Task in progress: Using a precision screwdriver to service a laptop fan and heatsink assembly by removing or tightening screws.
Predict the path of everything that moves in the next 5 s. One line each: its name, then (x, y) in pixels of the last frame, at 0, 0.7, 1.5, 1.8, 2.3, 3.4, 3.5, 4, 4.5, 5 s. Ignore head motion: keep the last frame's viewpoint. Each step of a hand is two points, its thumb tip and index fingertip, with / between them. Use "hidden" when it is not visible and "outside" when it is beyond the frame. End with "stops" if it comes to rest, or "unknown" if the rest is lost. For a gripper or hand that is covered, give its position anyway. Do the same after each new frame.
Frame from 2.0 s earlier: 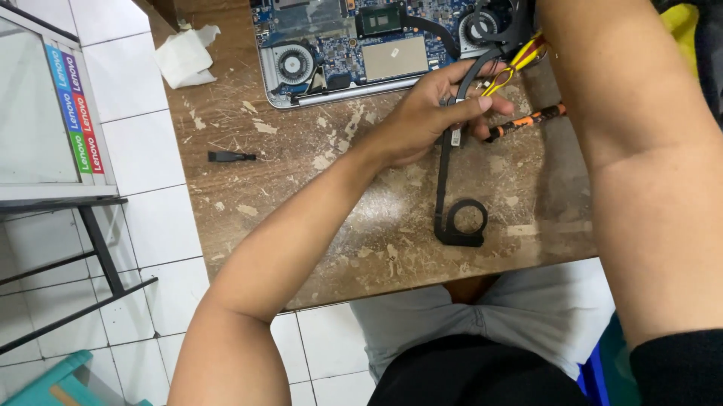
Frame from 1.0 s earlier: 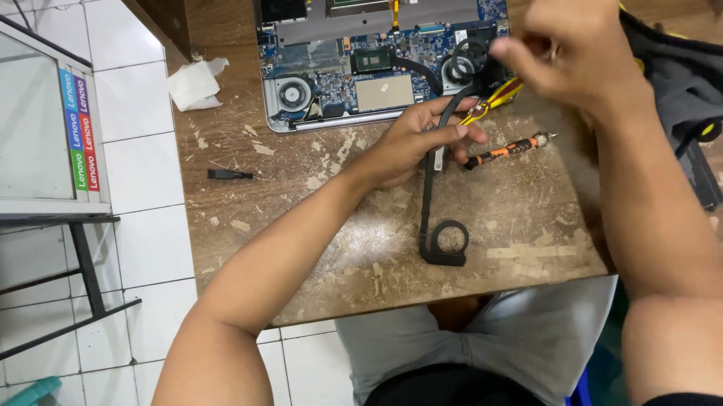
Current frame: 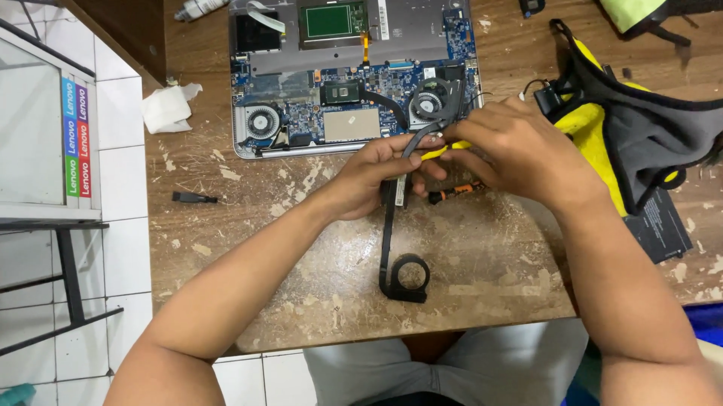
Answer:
yellow-handled cleaning brush: (454, 147) (439, 150) (443, 145) (442, 144) (441, 154) (441, 149) (442, 150) (440, 155) (441, 151) (443, 144)
left hand: (423, 164)/(443, 142) (397, 125)/(436, 140) (392, 119)/(439, 146) (391, 117)/(439, 146) (391, 119)/(443, 148) (394, 118)/(444, 151) (395, 119)/(445, 148) (401, 125)/(444, 154) (403, 126)/(445, 154) (402, 126)/(443, 160)
right hand: (454, 154)/(455, 140) (441, 141)/(462, 135) (424, 145)/(455, 142) (424, 143)/(452, 140) (423, 157)/(447, 150) (424, 158)/(441, 148) (425, 159)/(444, 149) (426, 153)/(447, 149) (426, 160)/(455, 143) (429, 153)/(459, 138)

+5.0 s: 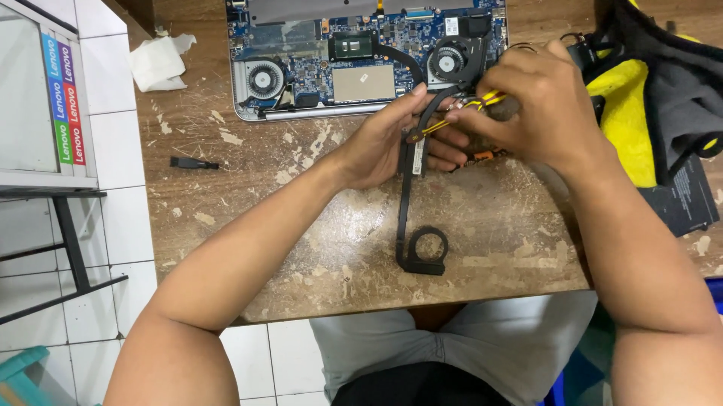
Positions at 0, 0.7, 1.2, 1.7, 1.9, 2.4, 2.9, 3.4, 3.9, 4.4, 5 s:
yellow-handled cleaning brush: (465, 109) (464, 111) (465, 109) (462, 123) (464, 112) (461, 121) (464, 107) (465, 108) (466, 111) (464, 121) (464, 117)
left hand: (425, 88)/(468, 127) (426, 88)/(468, 129) (425, 88)/(466, 120) (427, 91)/(467, 107) (425, 89)/(466, 120) (425, 90)/(465, 109) (424, 88)/(466, 127) (423, 87)/(464, 127) (425, 89)/(467, 120) (427, 89)/(466, 125) (425, 87)/(465, 127)
right hand: (449, 119)/(484, 102) (444, 120)/(482, 100) (444, 120)/(482, 100) (439, 134)/(472, 112) (442, 124)/(479, 104) (438, 131)/(471, 111) (440, 119)/(478, 102) (440, 120)/(477, 101) (445, 118)/(482, 107) (441, 126)/(480, 116) (437, 128)/(477, 111)

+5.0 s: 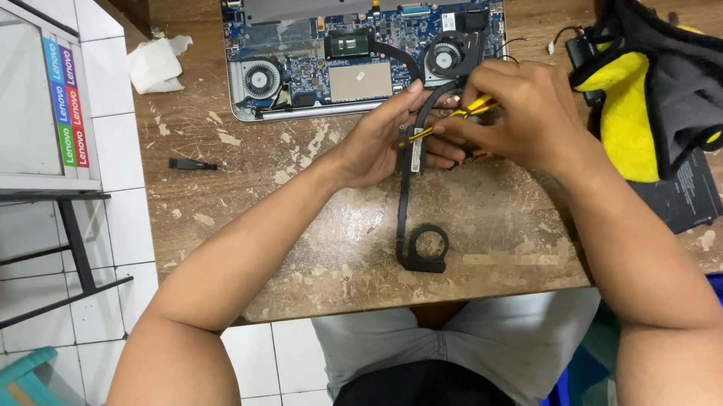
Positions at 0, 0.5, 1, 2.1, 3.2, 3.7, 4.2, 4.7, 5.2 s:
yellow-handled cleaning brush: (462, 114) (460, 120) (457, 125) (459, 130) (456, 139) (456, 139) (462, 126) (457, 136) (460, 129)
left hand: (421, 84)/(463, 124) (422, 86)/(465, 116) (422, 86)/(464, 116) (422, 87)/(460, 109) stops
right hand: (435, 126)/(475, 108) (439, 129)/(476, 113) (433, 141)/(477, 117) (436, 137)/(478, 119) (427, 154)/(469, 131) (429, 153)/(466, 129) (434, 136)/(481, 122) (431, 147)/(476, 128) (437, 140)/(484, 123)

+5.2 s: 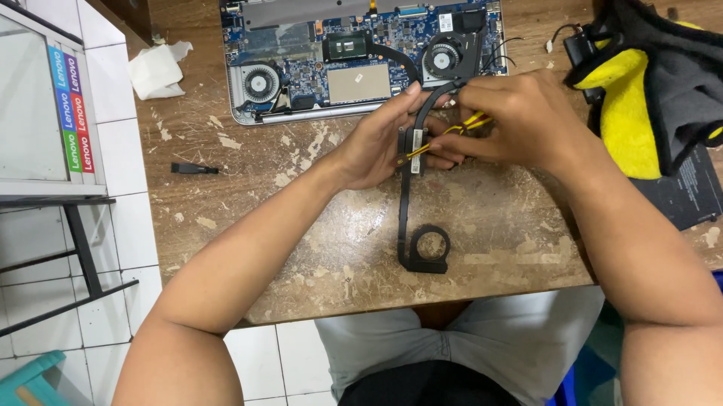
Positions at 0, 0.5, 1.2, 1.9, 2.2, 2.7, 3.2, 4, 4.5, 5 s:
yellow-handled cleaning brush: (459, 129) (460, 126) (459, 125) (463, 111) (466, 106) (466, 111) (466, 114) (456, 124) (449, 107) (441, 108)
left hand: (418, 88)/(460, 108) (421, 87)/(463, 112) (419, 88)/(461, 118) (418, 85)/(464, 113) (416, 84)/(464, 111) (418, 85)/(464, 118) (416, 84)/(463, 111) (416, 84)/(460, 124) (417, 83)/(460, 130) (414, 80)/(457, 116)
right hand: (436, 140)/(483, 122) (435, 139)/(484, 120) (434, 134)/(486, 120) (438, 118)/(490, 106) (439, 111)/(494, 102) (442, 118)/(503, 108) (442, 121)/(493, 108) (435, 129)/(470, 116) (436, 95)/(475, 98) (443, 80)/(473, 92)

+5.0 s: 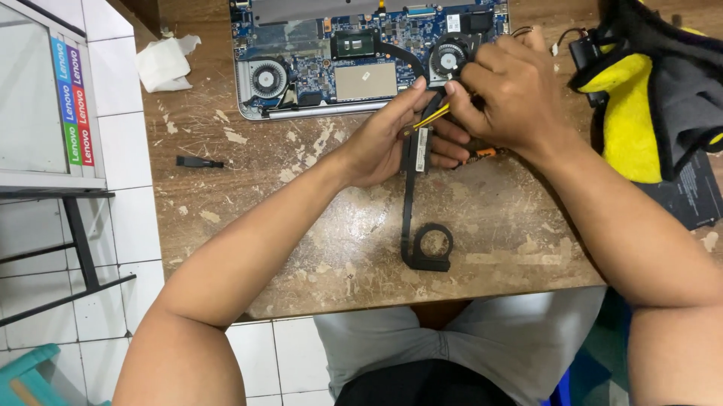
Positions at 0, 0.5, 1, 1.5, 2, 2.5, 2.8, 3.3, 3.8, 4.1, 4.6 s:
yellow-handled cleaning brush: (447, 108) (444, 120) (443, 133) (460, 106) (462, 109) (458, 118) (459, 112) (459, 118) (465, 102) stops
right hand: (451, 80)/(479, 93) (446, 94)/(476, 102) (442, 105)/(468, 111) (439, 101)/(475, 98) (439, 104)/(472, 102) (434, 112)/(467, 111) (438, 105)/(475, 103) (435, 111)/(468, 109) (444, 95)/(484, 94) (443, 102)/(481, 102) (448, 93)/(488, 93)

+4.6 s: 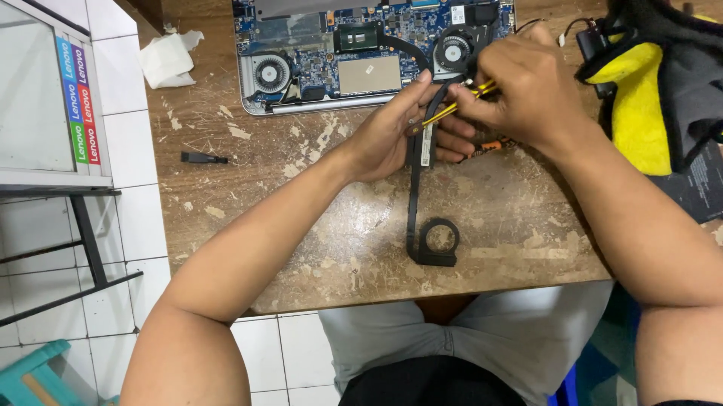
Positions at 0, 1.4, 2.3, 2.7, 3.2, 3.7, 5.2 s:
left hand: (428, 74)/(474, 103) (429, 75)/(472, 100) (429, 76)/(471, 104) (430, 76)/(470, 111) (427, 68)/(475, 94) (427, 65)/(477, 87) (431, 74)/(475, 99)

